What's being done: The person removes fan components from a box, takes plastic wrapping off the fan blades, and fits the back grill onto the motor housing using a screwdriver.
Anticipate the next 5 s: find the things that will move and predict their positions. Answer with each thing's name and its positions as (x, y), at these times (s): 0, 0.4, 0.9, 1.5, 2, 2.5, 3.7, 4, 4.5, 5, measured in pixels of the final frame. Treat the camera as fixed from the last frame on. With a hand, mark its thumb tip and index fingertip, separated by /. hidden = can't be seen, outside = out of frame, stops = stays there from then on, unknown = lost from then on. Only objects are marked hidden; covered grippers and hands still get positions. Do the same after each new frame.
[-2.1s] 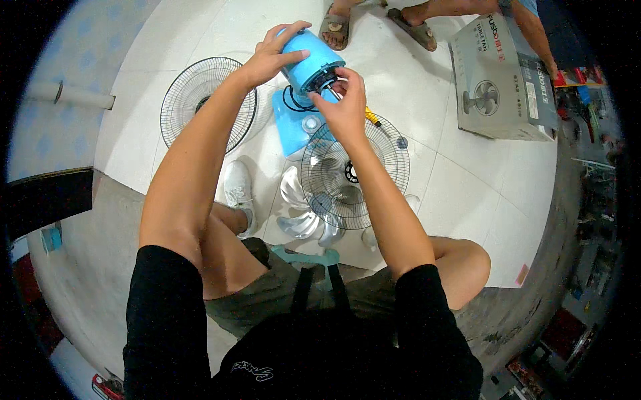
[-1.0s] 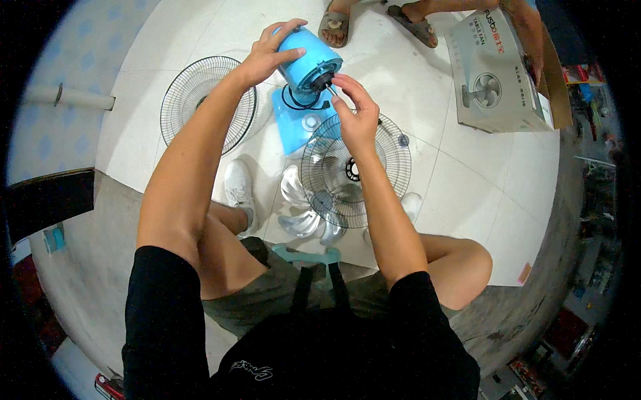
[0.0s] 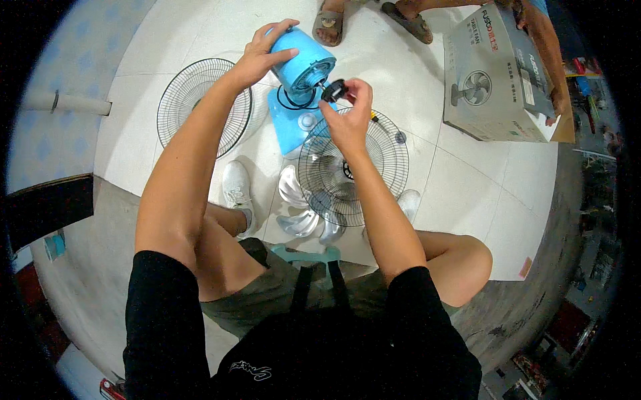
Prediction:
black plastic locking nut: (334, 91) (336, 93) (365, 110) (419, 184) stops
black wire rear fan grill: (353, 167) (353, 167) (353, 167) (353, 167) (355, 165) (361, 165) (327, 105) (322, 88) (317, 81) (319, 81)
left hand: (297, 52)/(297, 22) (295, 49)/(294, 19) (292, 48)/(291, 19) (289, 44)/(287, 19) (289, 45)/(283, 17) (299, 51)/(298, 21) (302, 50)/(302, 23) (301, 49)/(301, 22) (298, 48)/(298, 21) (292, 47)/(296, 20)
right hand: (324, 99)/(345, 82) (343, 119)/(354, 105) (344, 104)/(349, 99) (413, 184)/(419, 181) (362, 173)/(365, 166) (347, 168)/(352, 172) (321, 97)/(326, 92) (317, 91)/(332, 77) (309, 79)/(333, 61) (308, 78)/(336, 61)

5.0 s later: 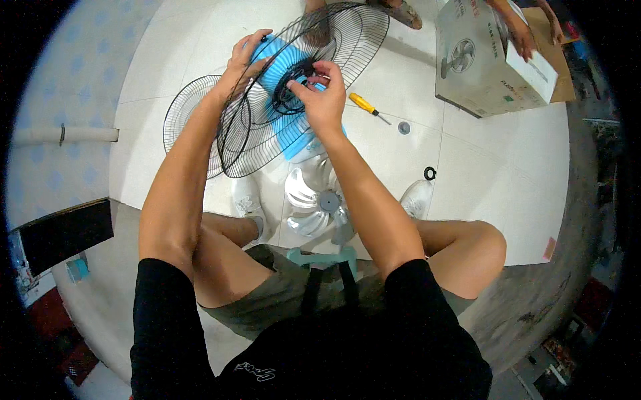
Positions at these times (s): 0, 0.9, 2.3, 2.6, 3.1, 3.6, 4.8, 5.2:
black plastic locking nut: (430, 173) (430, 173) (430, 173) (430, 173) (430, 173) (430, 173) (424, 173) (377, 129)
left hand: (270, 57)/(268, 30) (270, 61)/(267, 32) (265, 65)/(259, 36) (269, 61)/(263, 33) (265, 64)/(260, 36) (265, 66)/(262, 36) (264, 62)/(252, 32) (269, 64)/(260, 33)
right hand: (289, 84)/(314, 63) (280, 101)/(312, 64) (281, 100)/(302, 65) (278, 100)/(304, 64) (279, 94)/(308, 61) (279, 97)/(311, 61) (420, 177)/(428, 168) (368, 136)/(381, 123)

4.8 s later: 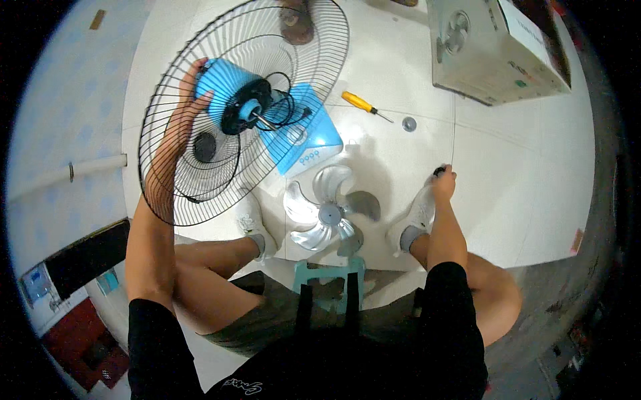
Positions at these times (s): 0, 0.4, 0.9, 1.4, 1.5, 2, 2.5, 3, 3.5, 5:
black plastic locking nut: (440, 171) (374, 132) (266, 114) (258, 108) (258, 106) (253, 118) (257, 110) stops
left hand: (216, 89)/(203, 56) (222, 89)/(211, 55) (234, 79)/(225, 49) stops
right hand: (437, 175)/(445, 164) (365, 141)/(379, 124) (269, 125)/(279, 97) (260, 114)/(276, 90) (259, 110)/(277, 89) (249, 120)/(270, 93) (260, 118)/(278, 88) (259, 113)/(275, 97) (271, 116)/(263, 94) (258, 112)/(277, 105)

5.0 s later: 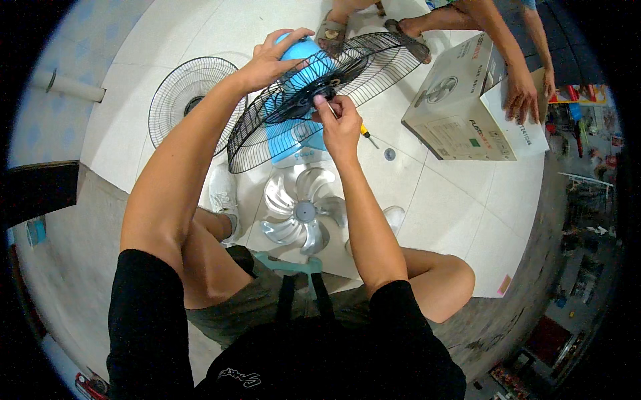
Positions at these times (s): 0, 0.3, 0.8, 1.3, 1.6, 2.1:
right hand: (315, 97)/(326, 99) (327, 86)/(314, 101) (310, 95)/(332, 87) (338, 82)/(316, 96) (318, 92)/(324, 97) (314, 93)/(331, 91)

